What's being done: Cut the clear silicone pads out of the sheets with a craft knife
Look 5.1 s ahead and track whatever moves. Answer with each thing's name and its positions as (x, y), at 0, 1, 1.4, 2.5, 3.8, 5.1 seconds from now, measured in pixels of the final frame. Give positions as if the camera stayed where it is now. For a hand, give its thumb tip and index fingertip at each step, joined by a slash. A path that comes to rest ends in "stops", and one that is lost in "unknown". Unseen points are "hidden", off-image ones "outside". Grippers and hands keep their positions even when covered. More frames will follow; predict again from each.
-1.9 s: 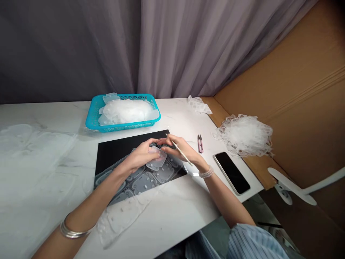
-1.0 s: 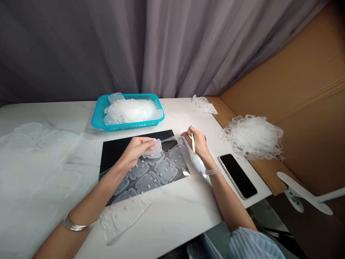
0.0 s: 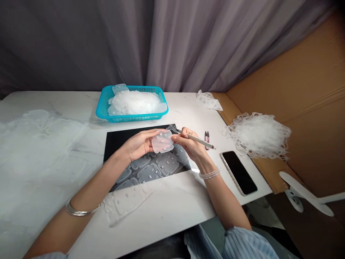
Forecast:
white craft knife: (197, 140) (198, 140) (195, 142) (212, 141) (189, 181) (231, 163)
clear silicone pad: (180, 151) (180, 151) (180, 151) (180, 151) (177, 153) (195, 153)
left hand: (161, 131)/(168, 131) (157, 126)/(167, 129) (162, 134)/(167, 131) (149, 118)/(153, 103) (172, 173)/(175, 160) (175, 156)/(179, 152)
right hand: (174, 137)/(186, 138) (181, 129)/(191, 135) (173, 139)/(186, 138) (204, 126)/(196, 124) (180, 167)/(173, 165) (212, 150)/(210, 145)

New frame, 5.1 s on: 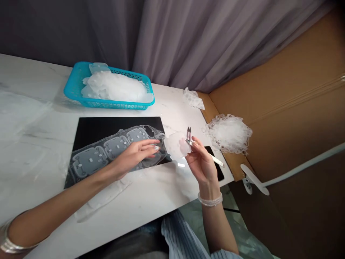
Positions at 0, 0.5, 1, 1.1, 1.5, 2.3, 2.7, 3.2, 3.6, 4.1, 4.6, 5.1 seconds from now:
white craft knife: (208, 155) (199, 157) (184, 167) (201, 160) (196, 166) (192, 161) (189, 171) (175, 143) (188, 139) (149, 150) (145, 151) (145, 162)
clear silicone pad sheet: (120, 155) (109, 150) (109, 150) (109, 150) (109, 150) (109, 150) (109, 150) (116, 160) (116, 157) (105, 164) (105, 164) (108, 163)
clear silicone pad: (177, 145) (162, 152) (148, 154) (151, 155) (151, 156) (122, 96) hidden hidden hidden hidden hidden hidden
left hand: (158, 147)/(162, 143) (150, 151)/(155, 149) (145, 145)/(153, 145) (145, 148)/(155, 143) (146, 145)/(157, 144) (124, 98)/(130, 94) (128, 100)/(135, 87) (134, 160)/(142, 148) (135, 157)/(137, 139) (133, 160)/(136, 144) (132, 160)/(136, 145) (131, 160)/(133, 142)
right hand: (193, 143)/(191, 138) (185, 147)/(179, 142) (190, 146)/(160, 148) (208, 144)/(177, 146) (170, 150)/(180, 158) (189, 143)/(177, 146) (182, 150)/(171, 150) (166, 129)/(162, 130) (178, 122)/(175, 118) (133, 143)/(131, 142) (130, 143)/(127, 144) (134, 145)/(129, 140)

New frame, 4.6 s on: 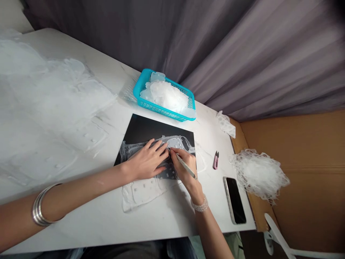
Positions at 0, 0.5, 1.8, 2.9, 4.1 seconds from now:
white craft knife: (183, 164) (178, 174) (244, 184) (256, 198) (214, 180)
clear silicone pad sheet: (154, 165) (154, 164) (161, 155) (161, 155) (161, 169)
clear silicone pad: (175, 145) (174, 143) (209, 164) (188, 166) hidden
left hand: (166, 167)/(171, 153) (165, 166)/(168, 149) (203, 163)/(206, 166) (187, 142)/(200, 155) (172, 149)/(167, 150)
right hand: (171, 151)/(166, 150) (171, 153)/(167, 146) (229, 166)/(232, 161) (264, 177)/(233, 167) (204, 158)/(189, 151)

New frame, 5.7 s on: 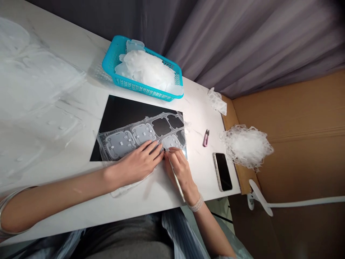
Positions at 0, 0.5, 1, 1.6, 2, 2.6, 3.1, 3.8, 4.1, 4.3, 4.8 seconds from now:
white craft knife: (176, 178) (196, 163) (238, 162) (233, 171) (236, 174) (237, 173) (229, 171) (208, 163) (196, 165) (177, 162) (203, 149)
clear silicone pad sheet: (143, 146) (141, 145) (134, 145) (131, 142) (131, 142) (131, 142) (131, 142) (131, 142) (131, 142) (145, 152) (142, 151)
clear silicone pad: (171, 142) (173, 140) (210, 143) (188, 151) (191, 144) (181, 148) (180, 153) (160, 34) hidden hidden hidden
left hand: (154, 164)/(162, 152) (155, 162)/(164, 151) (163, 149)/(160, 154) (178, 147)/(181, 156) (170, 138)/(178, 137) (172, 145)/(183, 141) (171, 144)/(183, 145) (156, 47)/(167, 34) (147, 99)/(156, 92) (132, 147)/(142, 140) (175, 110)/(174, 111)
right hand: (168, 158)/(162, 156) (185, 146)/(178, 142) (228, 146)/(229, 141) (222, 150)/(212, 144) (221, 151)/(216, 144) (249, 154)/(222, 145) (235, 149)/(213, 142) (210, 145)/(188, 143) (194, 146)/(171, 145) (170, 148)/(151, 148) (205, 132)/(188, 130)

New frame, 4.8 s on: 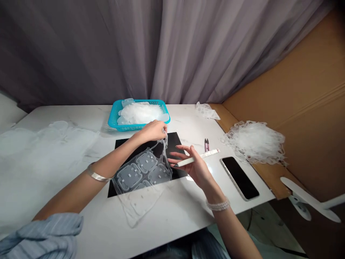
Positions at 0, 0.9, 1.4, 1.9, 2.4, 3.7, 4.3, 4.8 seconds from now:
white craft knife: (195, 158) (191, 167) (179, 173) (179, 189) (181, 173) (212, 167) (198, 180) (218, 169)
clear silicone pad sheet: (144, 176) (152, 160) (150, 161) (150, 161) (151, 161) (143, 158) stops
clear silicone pad: (160, 174) (160, 174) (160, 174) (160, 174) (165, 155) (168, 164) (155, 164) (158, 165)
left hand: (164, 134)/(165, 135) (160, 172)/(166, 166) (158, 182)/(165, 170) (158, 181)/(161, 168) (156, 181)/(162, 167) (162, 164)/(173, 163) (156, 157)/(166, 157) (156, 162)/(167, 154)
right hand: (190, 143)/(178, 146) (173, 159)/(174, 160) (163, 166)/(161, 168) (165, 171)/(159, 169) (171, 159)/(163, 157) (206, 152)/(193, 147) (187, 163)/(171, 158) (219, 150)/(197, 149)

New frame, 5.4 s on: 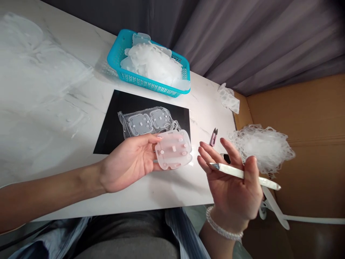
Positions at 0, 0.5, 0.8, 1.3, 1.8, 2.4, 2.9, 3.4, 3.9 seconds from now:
white craft knife: (244, 175) (220, 161) (248, 104) (186, 127) (195, 127) (167, 138) (161, 146) (208, 126) (226, 137)
clear silicone pad sheet: (150, 127) (150, 127) (150, 127) (147, 133) (142, 135) (145, 135) (146, 133) (149, 134) (157, 136)
clear silicone pad: (174, 150) (169, 149) (186, 82) hidden hidden hidden hidden hidden hidden
clear silicone pad: (160, 119) (160, 119) (160, 119) (160, 119) (160, 119) (160, 119) (155, 119) (178, 120) (193, 120)
left hand: (164, 136)/(183, 136) (163, 137)/(174, 138) (155, 125)/(162, 123) (142, 136)/(151, 125) (147, 147)/(149, 132) (146, 146)/(150, 131) (146, 147)/(149, 129) (144, 145)/(150, 126) (150, 139)/(152, 128)
right hand: (254, 155)/(224, 141) (220, 142)/(196, 137) (243, 78)/(214, 79) (188, 106)/(168, 107) (178, 110)/(174, 115) (149, 126)/(148, 128) (151, 129)/(144, 126) (192, 116)/(187, 112) (215, 120)/(216, 116)

